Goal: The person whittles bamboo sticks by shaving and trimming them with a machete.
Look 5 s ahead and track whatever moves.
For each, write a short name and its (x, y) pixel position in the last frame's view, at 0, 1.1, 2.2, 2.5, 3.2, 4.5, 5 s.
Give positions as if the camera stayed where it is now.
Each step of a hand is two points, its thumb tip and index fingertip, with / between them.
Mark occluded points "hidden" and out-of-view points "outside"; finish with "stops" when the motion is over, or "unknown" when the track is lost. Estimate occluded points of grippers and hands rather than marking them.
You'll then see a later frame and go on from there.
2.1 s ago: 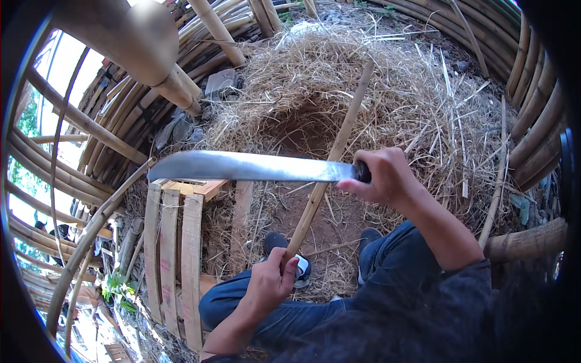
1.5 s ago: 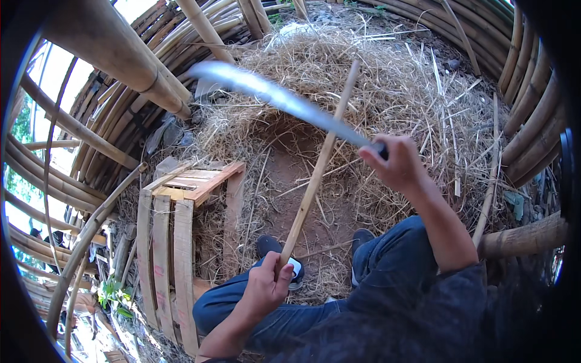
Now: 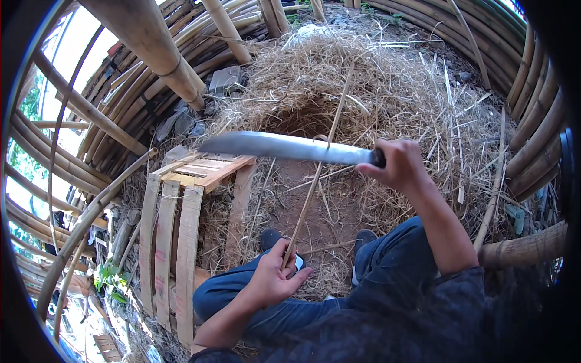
machete with black handle: (304, 149) (291, 187) (290, 167) (308, 143) (310, 145) (308, 129) (338, 103)
flat bamboo stick: (321, 163) (332, 171) (327, 169) (329, 170) (330, 171) (343, 179) (344, 178)
left hand: (311, 271)/(294, 260) (309, 270)/(295, 266) (307, 265)/(291, 261) (307, 266)/(291, 260) (308, 270)/(293, 264) (314, 280)/(298, 273) (313, 279)/(297, 273)
right hand: (353, 175)/(381, 162) (335, 191)/(363, 174) (344, 186)/(371, 172) (359, 167)/(384, 161) (354, 169)/(382, 164) (362, 160)/(385, 160) (383, 142)/(398, 150)

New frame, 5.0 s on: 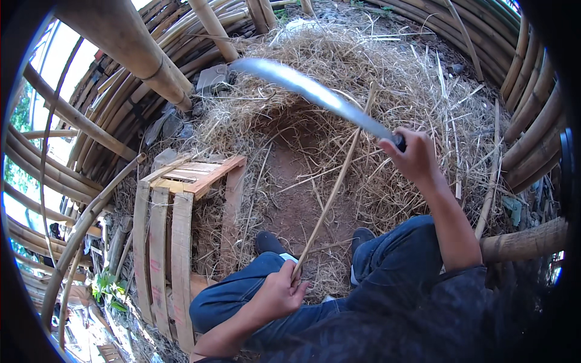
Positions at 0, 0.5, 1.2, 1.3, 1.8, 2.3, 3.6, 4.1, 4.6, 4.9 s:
machete with black handle: (331, 100) (288, 149) (280, 186) (307, 128) (281, 191) (332, 139) (463, 88) (490, 57) (448, 60) (487, 65)
flat bamboo stick: (340, 180) (330, 179) (325, 180) (325, 184) (328, 179) (332, 187) (410, 153) (393, 65) (364, 25) (431, 48)
left hand: (312, 285)/(295, 281) (317, 286)/(301, 277) (315, 291)/(304, 273) (314, 294)/(303, 277) (311, 282)/(298, 272) (313, 282)/(301, 271) (396, 288)/(405, 273) (413, 277)/(427, 251) (400, 250)/(414, 219) (409, 290)/(416, 278)
right hand: (381, 141)/(396, 148) (342, 177)/(366, 174) (331, 195)/(358, 178) (350, 165)/(375, 161) (333, 203)/(363, 186) (382, 150)/(403, 149) (414, 112)/(415, 112) (426, 46)/(423, 48) (410, 32)/(406, 34) (455, 45)/(452, 48)

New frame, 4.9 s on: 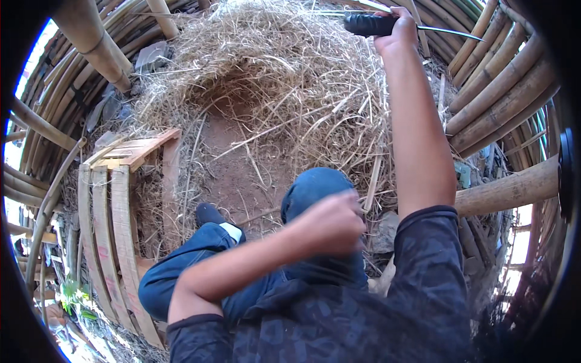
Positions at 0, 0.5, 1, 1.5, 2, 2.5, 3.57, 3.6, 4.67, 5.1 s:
machete with black handle: (422, 27) (417, 37) (282, 22) (274, 36) (358, 25) (277, 157) (297, 95) (293, 93) (266, 155) (272, 154)
flat bamboo stick: (363, 12) (350, 22) (229, 95) (234, 107) (315, 86) (350, 112) (341, 121) (342, 125) (309, 164) (316, 166)
left hand: (354, 242)/(359, 229) (315, 194)/(316, 164) (198, 174)/(214, 173) (228, 173)/(249, 188) (305, 184)/(297, 183) (330, 193)/(318, 194) (340, 222)/(315, 214) (339, 222)/(314, 213) (221, 310)/(207, 318) (216, 307)/(208, 316)
right hand: (388, 9)/(385, 12) (379, 17)/(376, 19) (230, 83)/(241, 86) (235, 104)/(246, 105) (315, 90)/(325, 94) (357, 179)/(363, 169) (332, 179)/(324, 160) (332, 179)/(325, 160) (328, 190)/(334, 169) (330, 188)/(336, 166)

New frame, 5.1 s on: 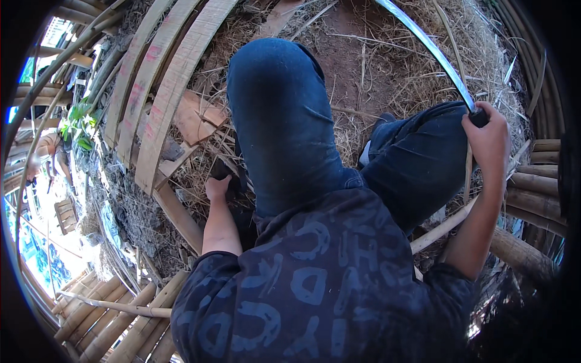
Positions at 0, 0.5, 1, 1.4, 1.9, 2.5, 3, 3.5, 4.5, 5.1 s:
machete with black handle: (436, 53) (438, 55) (439, 55) (439, 56) (451, 52) hidden hidden outside outside outside
flat bamboo stick: (465, 91) (466, 95) (467, 94) (467, 94) (467, 95) outside outside outside outside outside
left hand: (231, 177)/(215, 182) (233, 182)/(214, 182) (234, 186)/(210, 180) (234, 186)/(210, 180) (217, 148)/(212, 146) (475, 128)/(450, 109) (457, 31)/(454, 31) (433, 17)/(424, 19) (437, 35)/(424, 29) (438, 48)/(425, 47)
right hand: (468, 116)/(476, 105) (468, 117)/(476, 106) (469, 116)/(477, 105) (469, 116)/(477, 105) (472, 115)/(476, 104) (460, 8)/(461, 15) outside (439, 23)/(443, 26) (457, 41)/(464, 35) (483, 46)/(483, 49)

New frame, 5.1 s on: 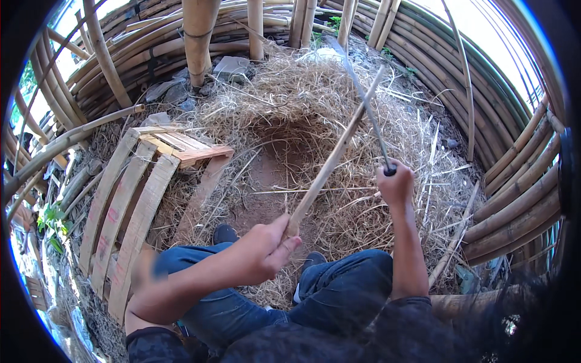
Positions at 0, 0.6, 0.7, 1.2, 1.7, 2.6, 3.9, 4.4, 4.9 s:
machete with black handle: (368, 107) (250, 206) (253, 200) (385, 111) (303, 164) (341, 141) (424, 164) (427, 136) (241, 197)
flat bamboo stick: (336, 154) (351, 146) (348, 143) (342, 148) (338, 152) (283, 159) (274, 160) (294, 158) (318, 151)
left hand: (297, 240)/(290, 238) (309, 231)/(306, 223) (306, 232)/(304, 226) (307, 240)/(303, 234) (303, 235)/(301, 231) (268, 224)/(264, 218) (262, 221)/(257, 214) (268, 221)/(271, 223) (277, 225)/(279, 234)
right hand: (379, 171)/(381, 173) (328, 213)/(335, 200) (332, 210)/(339, 196) (385, 172)/(386, 178) (356, 194)/(364, 189) (377, 186)/(381, 189) (408, 152)/(408, 165) (398, 168)/(398, 178) (308, 218)/(318, 209)

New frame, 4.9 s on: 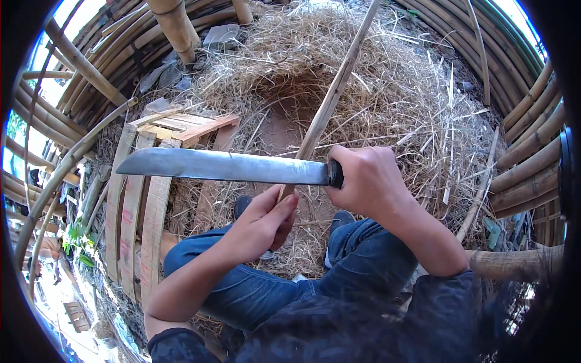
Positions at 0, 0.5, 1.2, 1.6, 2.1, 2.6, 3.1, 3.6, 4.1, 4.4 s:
machete with black handle: (250, 168) (269, 176) (289, 155) (294, 152) (300, 138) (325, 107) (302, 155) (294, 176) (286, 179) (307, 122)
flat bamboo stick: (331, 100) (347, 113) (361, 108) (362, 109) (346, 108) (346, 109) (340, 104) (338, 106) (349, 112) (348, 115)
left hand: (295, 195)/(299, 204) (317, 206)/(313, 206) (315, 203)/(315, 203) (312, 202)/(311, 203) (300, 205)/(300, 208) (298, 208)/(299, 209) (296, 202)/(298, 206) (298, 206)/(298, 210) (304, 211)/(304, 214) (305, 214)/(304, 216)
right hand: (330, 181)/(341, 168) (345, 182)/(353, 168) (368, 169)/(379, 159) (379, 161)/(385, 150) (383, 163)/(390, 160) (393, 157)/(400, 153) (384, 172)/(391, 162) (375, 179)/(384, 171) (376, 179)/(381, 170) (383, 166)/(390, 162)

